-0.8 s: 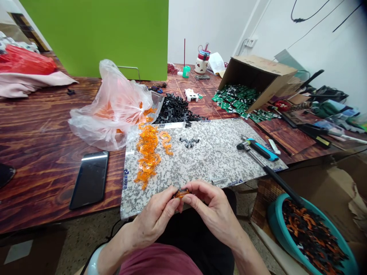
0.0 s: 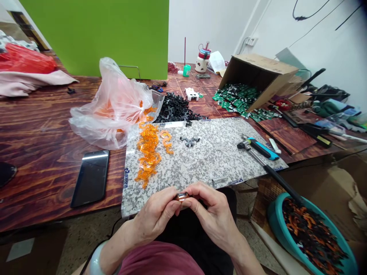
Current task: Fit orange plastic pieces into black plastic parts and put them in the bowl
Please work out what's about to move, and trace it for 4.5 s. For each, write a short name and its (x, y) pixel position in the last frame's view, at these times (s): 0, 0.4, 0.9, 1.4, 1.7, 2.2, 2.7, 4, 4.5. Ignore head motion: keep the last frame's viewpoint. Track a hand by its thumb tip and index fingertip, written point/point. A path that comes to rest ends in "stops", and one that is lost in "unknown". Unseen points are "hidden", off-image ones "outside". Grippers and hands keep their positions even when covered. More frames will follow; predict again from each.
orange and black plastic assembly: (182, 196) (183, 196) (184, 195) (186, 198) (181, 206) (179, 203) (179, 201) (173, 208) (190, 209)
small mallet with black handle: (267, 168) (267, 168) (267, 168) (267, 168) (270, 168) (235, 209) (228, 230) (206, 234) (269, 172)
left hand: (179, 203)/(178, 215) (181, 202)/(180, 211) (180, 200)/(180, 213) (182, 204)/(184, 218) (180, 210)/(183, 221) (178, 207)/(182, 214) (179, 206)/(183, 213) (178, 209)/(180, 220) (187, 218)/(194, 219)
right hand: (184, 200)/(179, 203) (186, 198)/(181, 198) (187, 200)/(183, 191) (200, 187)/(197, 180) (251, 154)/(254, 154) (228, 200)/(222, 197) (219, 227)/(211, 221) (205, 232)/(196, 228) (254, 159)/(253, 159)

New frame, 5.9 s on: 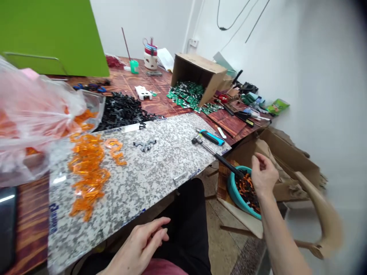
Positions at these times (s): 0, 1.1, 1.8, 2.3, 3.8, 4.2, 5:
black plastic part: (151, 144) (142, 201) (141, 193) (141, 195) (143, 201) (145, 205) (144, 213)
left hand: (164, 232)/(170, 220) (135, 205)/(147, 201) (136, 198)/(146, 191) (134, 203)/(146, 192) (136, 208)/(143, 219) (139, 213)/(139, 233) (139, 217)/(142, 233)
right hand: (251, 158)/(251, 155) (146, 200)/(155, 205) (181, 149)/(181, 152) (141, 213)/(139, 220) (144, 211)/(147, 220) (147, 213)/(150, 221) (145, 232)/(154, 223)

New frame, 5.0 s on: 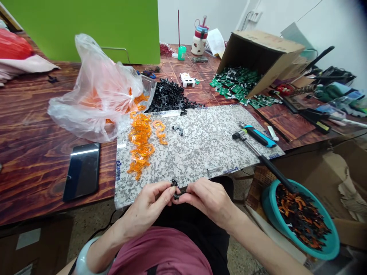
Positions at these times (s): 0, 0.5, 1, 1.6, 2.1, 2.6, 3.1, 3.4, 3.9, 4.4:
black plastic part: (178, 188) (175, 183) (175, 184) (177, 188) (178, 188) (176, 185) (173, 181) (173, 181) (177, 186) (175, 178)
left hand: (176, 189)/(176, 203) (174, 184)/(173, 199) (177, 184)/(172, 199) (176, 193)/(172, 208) (178, 192)/(177, 204) (178, 191)/(175, 208) (176, 182)/(170, 200) (176, 182)/(170, 200) (177, 189)/(170, 206) (175, 184)/(179, 194)
right hand: (181, 203)/(188, 199) (180, 194)/(178, 186) (178, 197)/(178, 189) (179, 197)/(183, 199) (178, 198)/(184, 197) (179, 200)/(186, 196) (184, 180)/(179, 185) (180, 185)/(177, 187) (180, 186)/(175, 182) (181, 172)/(181, 171)

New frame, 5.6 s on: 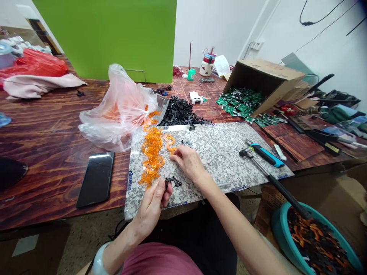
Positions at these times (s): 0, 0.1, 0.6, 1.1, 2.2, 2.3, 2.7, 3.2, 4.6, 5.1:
black plastic part: (173, 182) (172, 181) (176, 182) (178, 182) (181, 188) (181, 188) (182, 192) (182, 198) (190, 208) hidden
curved orange plastic piece: (171, 151) (173, 152) (194, 177) (194, 180) (183, 191) (183, 191) (183, 196) (182, 202) (192, 213) hidden
left hand: (165, 181)/(172, 194) (167, 182)/(172, 194) (172, 183)/(173, 197) (174, 188)/(178, 194) (179, 196)/(179, 208) (179, 196)/(178, 208) (178, 201)/(178, 213) (178, 206)/(177, 217) (185, 213)/(184, 226) unknown
right hand: (172, 156)/(174, 157) (177, 157)/(179, 159) (199, 173)/(198, 176) (197, 180)/(197, 181) (188, 193)/(187, 194) (188, 194)/(188, 194) (185, 200)/(182, 193) (185, 206)/(184, 205) (194, 210)/(191, 211) (268, 219)/(266, 220)

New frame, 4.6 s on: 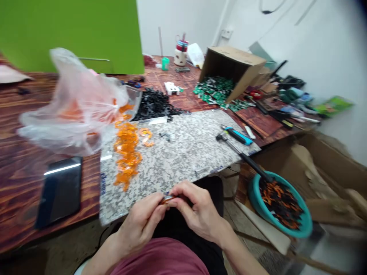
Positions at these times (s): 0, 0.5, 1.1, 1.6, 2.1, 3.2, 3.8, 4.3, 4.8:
black plastic part: (165, 137) (165, 137) (165, 137) (161, 138) (164, 182) (154, 174) (155, 183) (156, 180) (154, 179)
right hand: (170, 199)/(168, 202) (241, 192)/(241, 193) (214, 148)/(212, 146) (166, 142)/(168, 146) (169, 180)/(174, 187) (221, 237)/(222, 233) (203, 140)/(202, 141) (202, 141)/(202, 145) (159, 190)/(155, 193)

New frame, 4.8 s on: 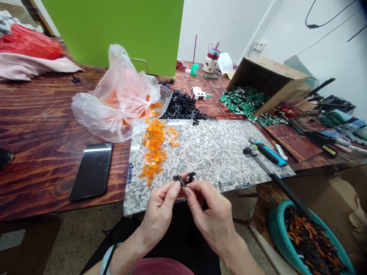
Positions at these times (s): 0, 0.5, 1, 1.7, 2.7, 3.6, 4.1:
black plastic part: (184, 180) (184, 179) (186, 182) (187, 186) (188, 198) (184, 199) (185, 220)
left hand: (182, 183)/(190, 177) (184, 184)/(192, 181) (186, 187)/(192, 202) (184, 190)/(189, 201) (180, 197)/(188, 207) (182, 203)/(185, 208) (180, 228)/(183, 243)
right hand: (188, 192)/(185, 194) (187, 193)/(183, 198) (188, 197)/(184, 201) (191, 200)/(192, 201) (189, 215)/(195, 208) (187, 213)/(187, 199) (186, 228)/(189, 232)

